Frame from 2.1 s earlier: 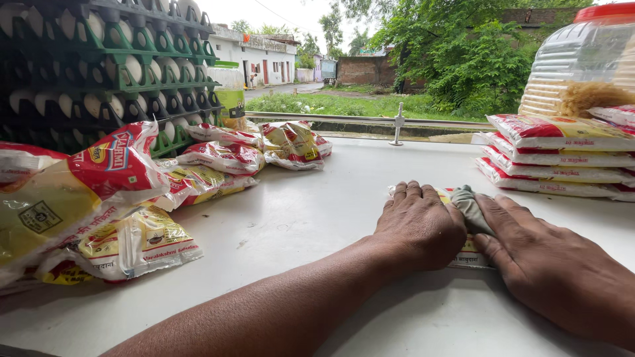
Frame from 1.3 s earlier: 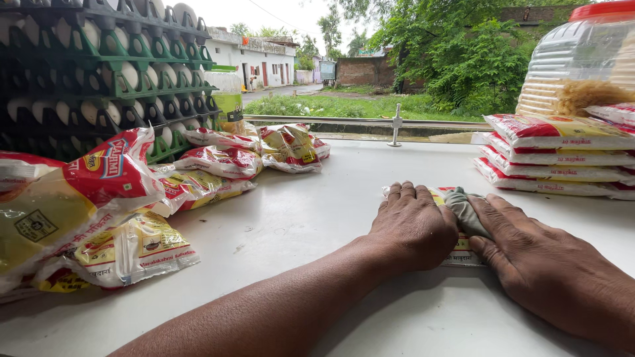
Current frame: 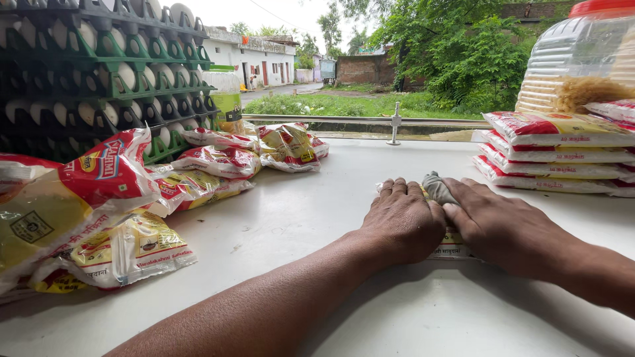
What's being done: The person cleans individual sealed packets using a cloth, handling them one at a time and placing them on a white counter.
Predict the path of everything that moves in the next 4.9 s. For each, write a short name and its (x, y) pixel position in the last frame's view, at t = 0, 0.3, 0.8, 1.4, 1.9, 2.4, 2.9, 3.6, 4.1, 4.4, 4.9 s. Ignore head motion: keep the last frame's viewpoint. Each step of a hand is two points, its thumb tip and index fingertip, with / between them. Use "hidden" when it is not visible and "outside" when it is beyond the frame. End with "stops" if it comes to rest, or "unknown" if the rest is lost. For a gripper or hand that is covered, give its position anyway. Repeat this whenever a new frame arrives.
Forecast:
grey-green cloth: (440, 189) (437, 189) (445, 200) (427, 182) (424, 187) (451, 213) (425, 183) (460, 206) (481, 204) (491, 182) (469, 200)
left hand: (432, 204)/(408, 183) (430, 203)/(406, 182) (431, 205)/(405, 183) (428, 204)/(406, 182) (427, 204)/(402, 185) (431, 206)/(402, 182) (427, 204)/(401, 182) (435, 211)/(406, 217) (431, 204)/(401, 189) (446, 212)/(393, 224) (453, 210)/(416, 196)
right hand: (452, 211)/(455, 183) (448, 209)/(454, 184) (465, 229)/(466, 192) (430, 187)/(432, 175) (422, 194)/(418, 183) (458, 239)/(456, 194) (430, 195)/(429, 178) (480, 230)/(477, 199) (500, 218)/(497, 193) (510, 207)/(509, 186) (484, 219)/(480, 203)

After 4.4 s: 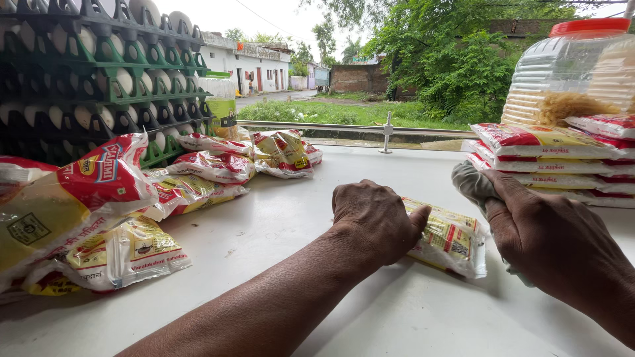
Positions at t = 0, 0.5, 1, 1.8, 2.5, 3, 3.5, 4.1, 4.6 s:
red and yellow sealed packet: (435, 232) (440, 234) (427, 220) (423, 218) (428, 220) stops
grey-green cloth: (473, 185) (453, 202) (437, 195) (438, 200) (441, 198) (429, 191) (454, 208) (463, 220) (431, 191)
left hand: (431, 214)/(381, 225) (436, 211)/(403, 198) (440, 226)/(417, 198) (432, 226)/(407, 207) (432, 223)/(411, 208) (435, 235)/(413, 210) (434, 231)/(411, 207) (439, 227)/(414, 205) (433, 230)/(409, 206)
right hand: (490, 210)/(490, 189) (466, 221)/(463, 205) (447, 214)/(446, 196) (449, 211)/(454, 197) (452, 210)/(450, 197) (437, 197)/(429, 194) (468, 222)/(462, 204) (471, 237)/(460, 201) (438, 198)/(430, 197)

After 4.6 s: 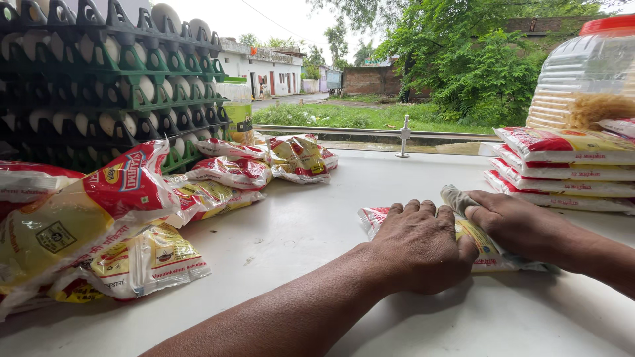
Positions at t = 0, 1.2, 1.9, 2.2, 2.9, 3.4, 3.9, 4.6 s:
red and yellow sealed packet: (463, 234) (478, 263) (471, 266) (477, 271) (477, 269) (477, 258) (474, 261) (469, 264)
grey-green cloth: (459, 201) (482, 213) (468, 222) (467, 220) (480, 227) (440, 196) (456, 207) (455, 211)
left hand: (468, 244)/(438, 218) (446, 227)/(423, 231) (451, 230)/(439, 212) (459, 234)/(434, 208) (462, 246)/(434, 213) (447, 229)/(428, 205) (453, 241)/(429, 213) (450, 243)/(427, 212)
right hand: (468, 210)/(458, 207) (494, 226)/(490, 217) (483, 234)/(463, 202) (488, 241)/(473, 215) (494, 258)/(493, 217) (446, 204)/(444, 204) (475, 229)/(471, 224) (475, 237)/(472, 213)

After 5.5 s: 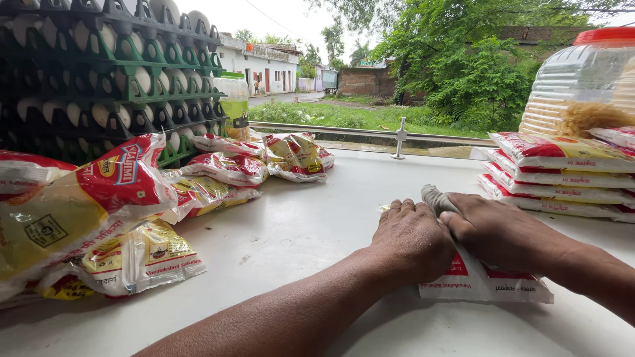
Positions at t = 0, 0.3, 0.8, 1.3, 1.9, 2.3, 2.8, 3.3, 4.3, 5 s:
grey-green cloth: (438, 201) (453, 220) (436, 197) (461, 225) (472, 245) (431, 199) (460, 231) (442, 208) (464, 235) (445, 209)
left hand: (442, 227)/(420, 209) (445, 236)/(416, 212) (438, 234)/(417, 209) (444, 244)/(418, 214) (446, 247)/(418, 216) (436, 225)/(418, 209) (443, 239)/(416, 213) (441, 232)/(418, 211) (444, 238)/(415, 210) (436, 236)/(413, 216)
right hand: (445, 217)/(443, 213) (468, 253)/(474, 214) (438, 205)/(442, 206) (469, 249)/(476, 212) (480, 278)/(485, 221) (431, 207)/(433, 207) (468, 260)/(479, 214) (452, 228)/(456, 214) (470, 265)/(480, 216) (455, 232)/(463, 217)

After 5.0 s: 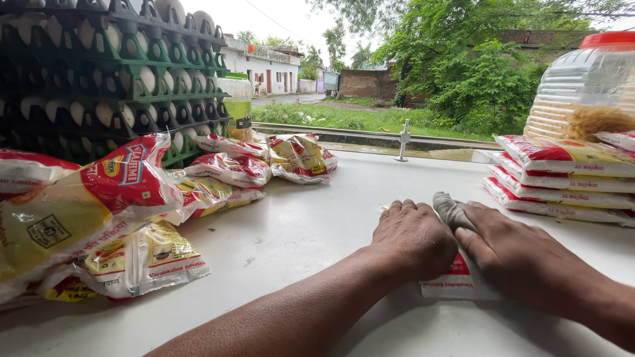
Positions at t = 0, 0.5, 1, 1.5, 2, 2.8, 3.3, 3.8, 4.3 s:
red and yellow sealed packet: (461, 263) (450, 271) (469, 260) (453, 263) (464, 247) (465, 244) (466, 246) (440, 260) (465, 245)
grey-green cloth: (452, 212) (458, 240) (525, 206) (460, 228) (460, 208) (469, 203) (475, 204) (435, 210) (464, 204)
left hand: (444, 240)/(420, 219) (429, 248)/(414, 235) (428, 221)/(410, 233) (438, 224)/(441, 220) (442, 240)/(416, 219) (446, 256)/(416, 220) (432, 244)/(420, 231) (429, 245)/(425, 240) (427, 249)/(424, 243)
right hand: (463, 236)/(470, 220) (480, 275)/(455, 224) (540, 209)/(534, 213) (483, 256)/(474, 219) (466, 219)/(466, 207) (480, 216)/(477, 208) (485, 219)/(479, 205) (448, 236)/(433, 205) (477, 220)/(473, 208)

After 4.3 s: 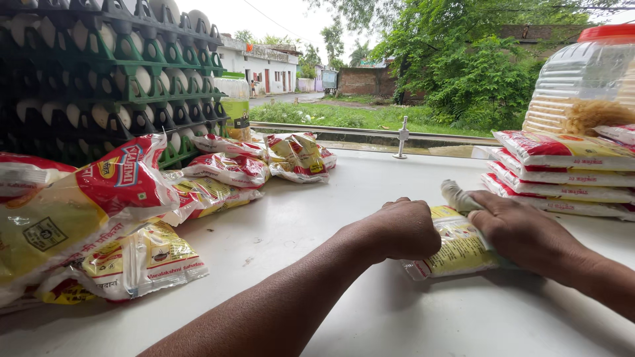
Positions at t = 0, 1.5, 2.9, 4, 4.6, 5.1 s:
red and yellow sealed packet: (461, 241) (441, 250) (454, 238) (462, 225) (439, 247) (465, 237)
grey-green cloth: (460, 199) (440, 211) (473, 201) (412, 221) (422, 205) (475, 194)
left hand: (424, 245)/(421, 240) (391, 244)/(420, 219) (381, 227)/(385, 227) (391, 228)/(391, 227) (388, 234)/(389, 227) (394, 232)/(391, 223)
right hand: (474, 215)/(470, 204) (460, 235)/(441, 206) (475, 213)/(480, 198) (427, 253)/(406, 220) (437, 226)/(420, 198) (480, 202)/(472, 193)

